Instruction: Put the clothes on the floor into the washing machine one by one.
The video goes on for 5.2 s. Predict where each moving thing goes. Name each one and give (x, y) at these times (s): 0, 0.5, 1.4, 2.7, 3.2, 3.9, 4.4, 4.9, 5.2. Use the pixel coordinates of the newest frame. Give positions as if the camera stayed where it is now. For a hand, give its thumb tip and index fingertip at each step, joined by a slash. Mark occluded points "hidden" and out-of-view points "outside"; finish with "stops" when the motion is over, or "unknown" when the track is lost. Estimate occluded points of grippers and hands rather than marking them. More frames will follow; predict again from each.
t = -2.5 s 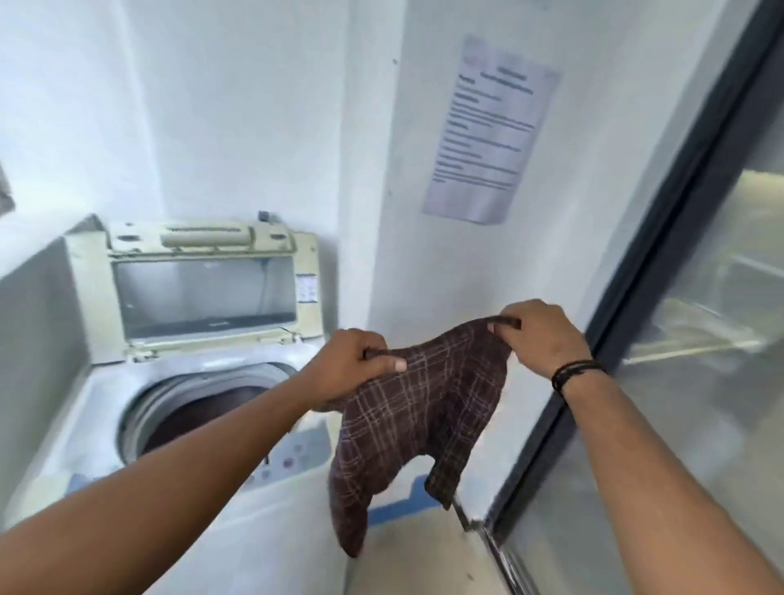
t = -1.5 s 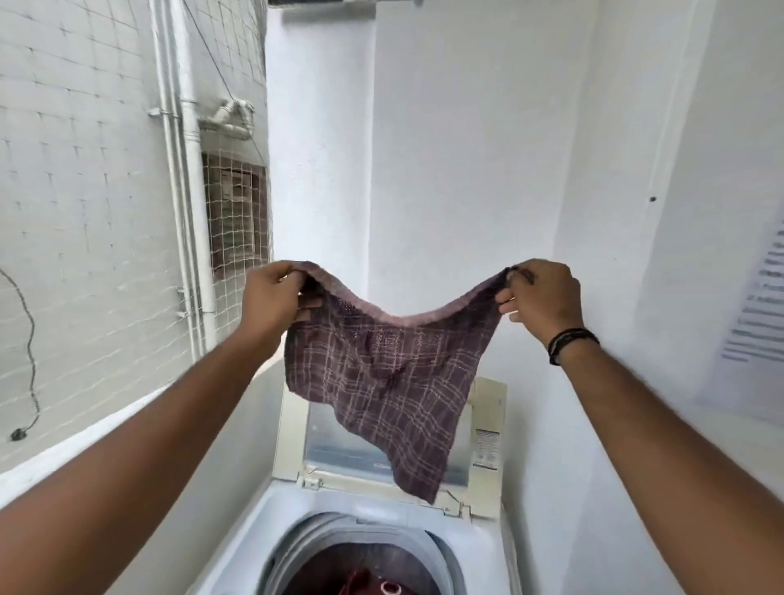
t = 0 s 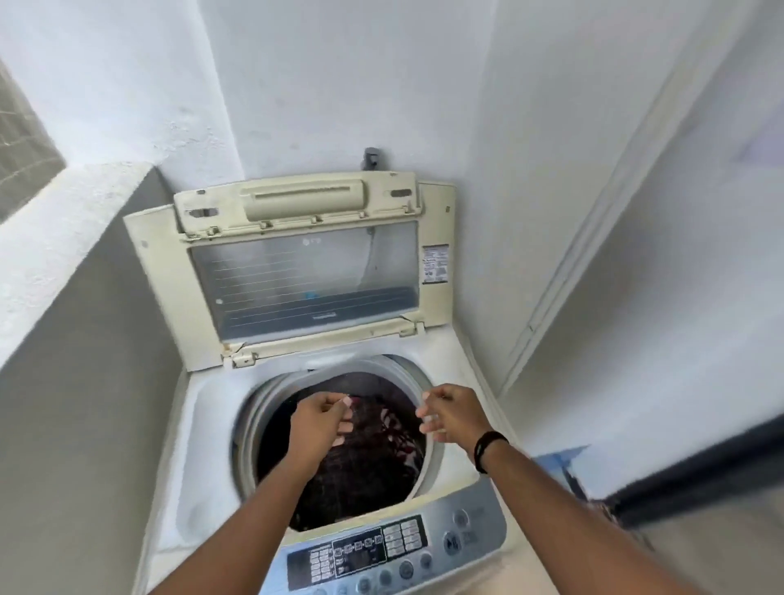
maroon and white gingham cloth: hidden outside outside outside outside outside outside outside (579, 476)
left hand: (347, 401)/(348, 407) outside outside outside outside unknown
right hand: (426, 398)/(423, 400) outside unknown

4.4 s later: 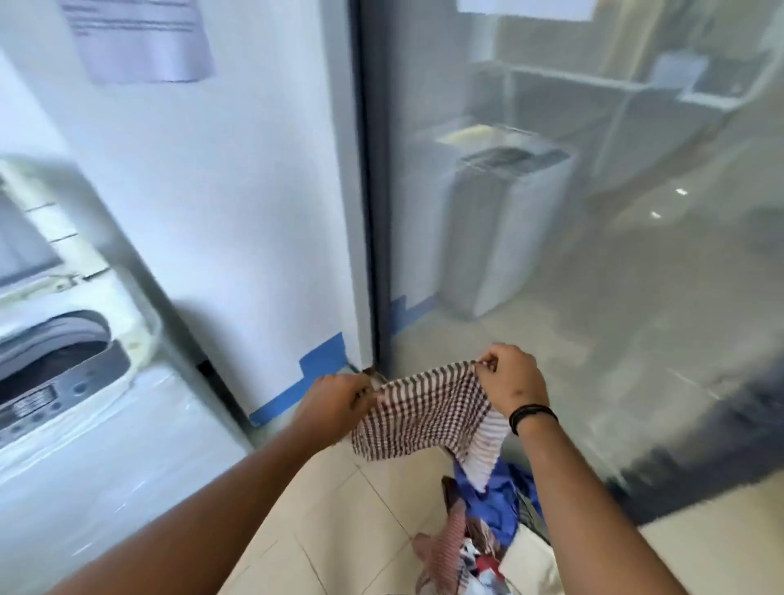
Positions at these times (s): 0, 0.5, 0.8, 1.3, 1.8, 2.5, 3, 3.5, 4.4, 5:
maroon and white gingham cloth: (435, 411) (238, 324) (98, 292) outside outside (56, 410) (64, 421) (64, 421) hidden hidden
left hand: (377, 392)/(369, 401) (134, 367)/(135, 385) outside outside outside outside outside (118, 313)/(112, 334) (432, 489)/(436, 487) (527, 554)/(517, 548)
right hand: (477, 367)/(480, 373) (244, 211)/(257, 230) (144, 198)/(141, 209) outside (27, 304)/(22, 312) (42, 332)/(45, 344) (24, 335)/(43, 333) (180, 296)/(179, 307) (478, 567)/(471, 571) outside

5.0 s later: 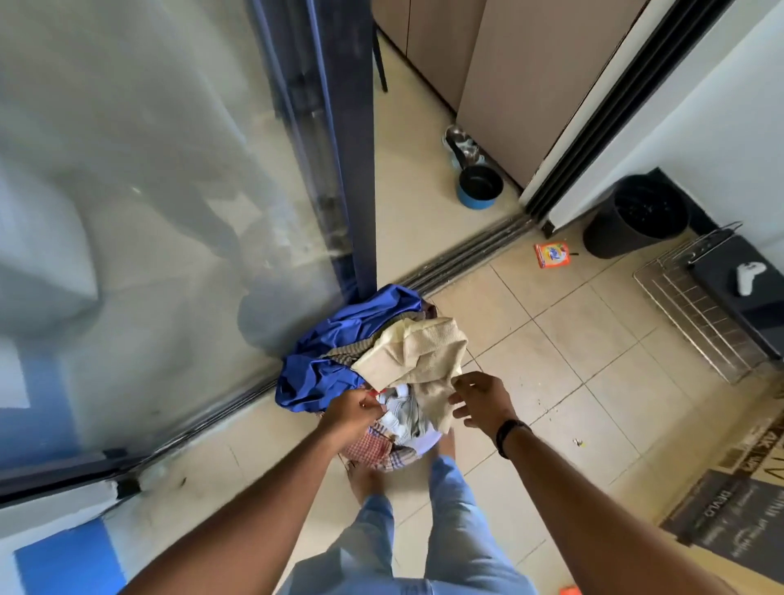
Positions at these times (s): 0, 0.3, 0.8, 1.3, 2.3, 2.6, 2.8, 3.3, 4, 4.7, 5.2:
beige towel: (419, 358) (419, 358) (413, 358) (421, 353) (222, 574) outside outside hidden hidden outside outside
left hand: (386, 408)/(379, 413) (372, 382)/(362, 395) (362, 370)/(357, 365) (348, 377)/(353, 381) outside outside outside unknown
right hand: (457, 386)/(453, 391) (451, 350)/(469, 330) (457, 332)/(456, 341) (490, 306)/(492, 325) (292, 446)/(274, 460) outside outside unknown

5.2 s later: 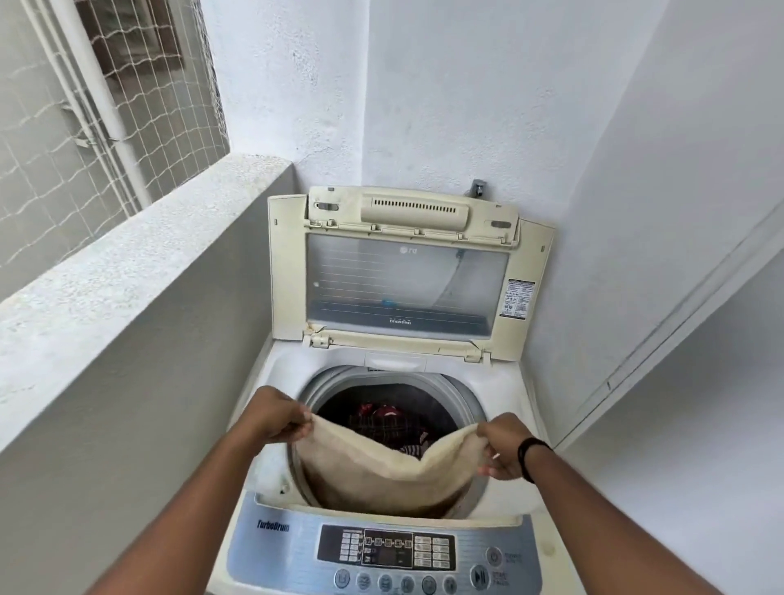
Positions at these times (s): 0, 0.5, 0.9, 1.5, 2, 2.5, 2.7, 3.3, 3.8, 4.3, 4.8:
beige towel: (386, 472) (407, 457) stops
left hand: (301, 425)/(302, 424) (373, 428)/(362, 399) (508, 478)/(513, 470) outside unknown
right hand: (485, 442)/(484, 449) (480, 431)/(478, 432) (633, 524)/(617, 528) outside unknown

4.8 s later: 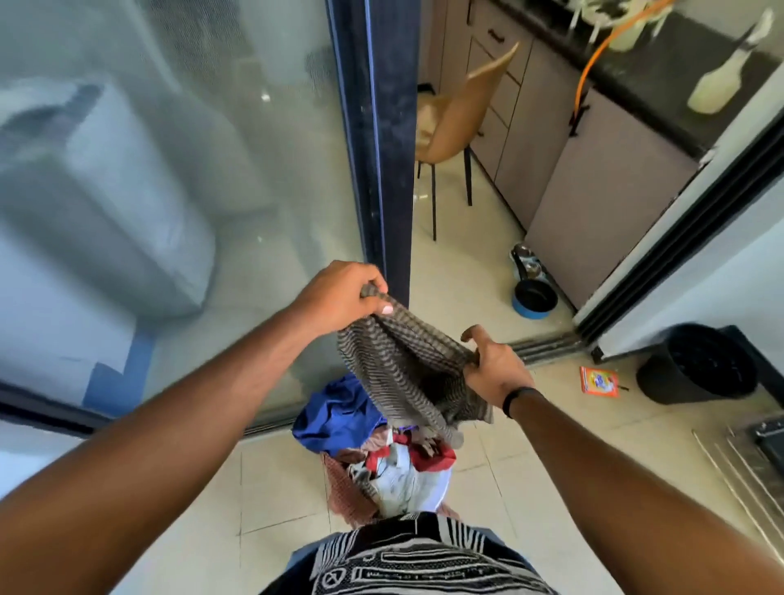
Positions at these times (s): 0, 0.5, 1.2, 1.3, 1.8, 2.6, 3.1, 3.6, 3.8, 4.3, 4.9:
brown checked cloth: (407, 368) (414, 346) (184, 463) (152, 514) outside hidden hidden outside outside outside outside
left hand: (389, 307)/(384, 296) (308, 316)/(302, 325) outside outside unknown
right hand: (470, 370)/(467, 347) (455, 315)/(467, 299) (241, 360)/(240, 359) (190, 394)/(191, 392) outside unknown

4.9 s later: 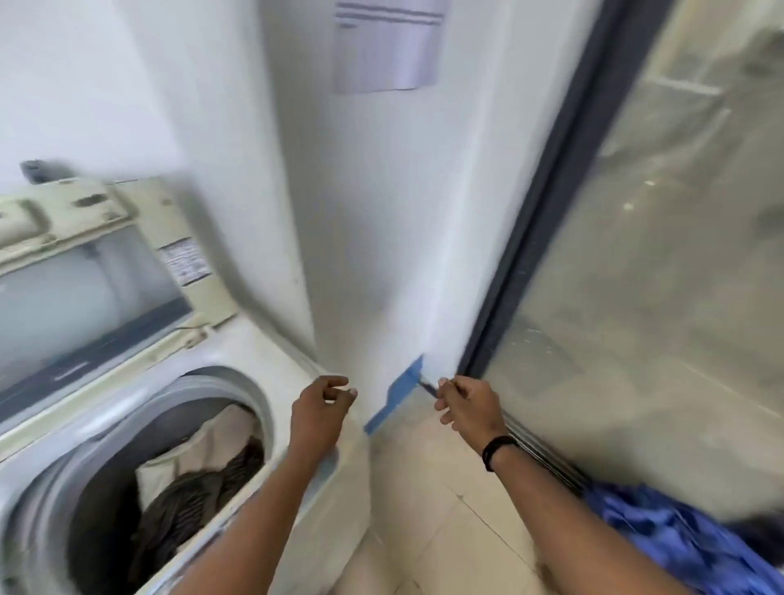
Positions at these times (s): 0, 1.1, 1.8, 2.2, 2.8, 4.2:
shiny blue garment: (680, 540) (680, 540) (680, 540) (680, 540) (783, 562) outside
left hand: (354, 394)/(349, 387) (745, 565)/(733, 553) (727, 576)/(720, 558) (732, 592)/(716, 571) outside/(768, 543) outside
right hand: (443, 384)/(439, 404) outside outside (707, 581)/(700, 588) outside outside

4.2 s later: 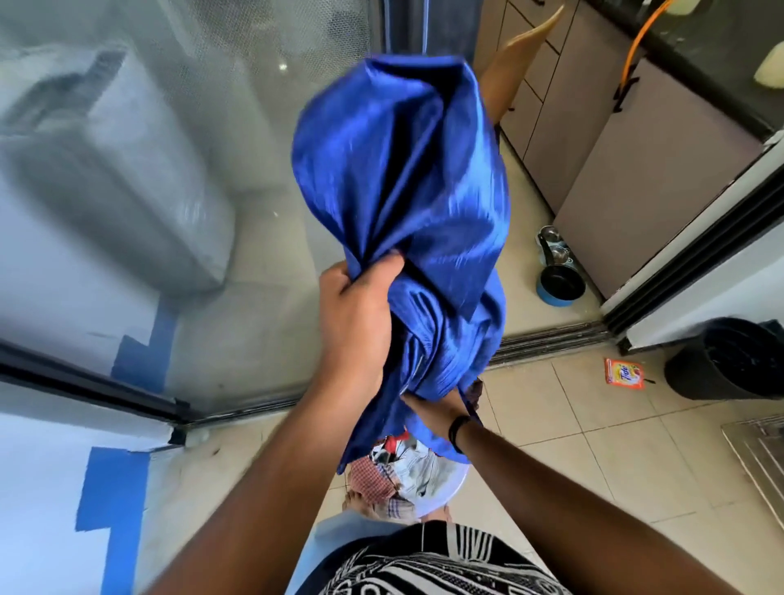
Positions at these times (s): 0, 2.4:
shiny blue garment: (423, 264) (402, 391)
left hand: (406, 256)/(402, 263) (369, 406)/(372, 351)
right hand: (396, 392)/(409, 372) (402, 390)/(404, 398)

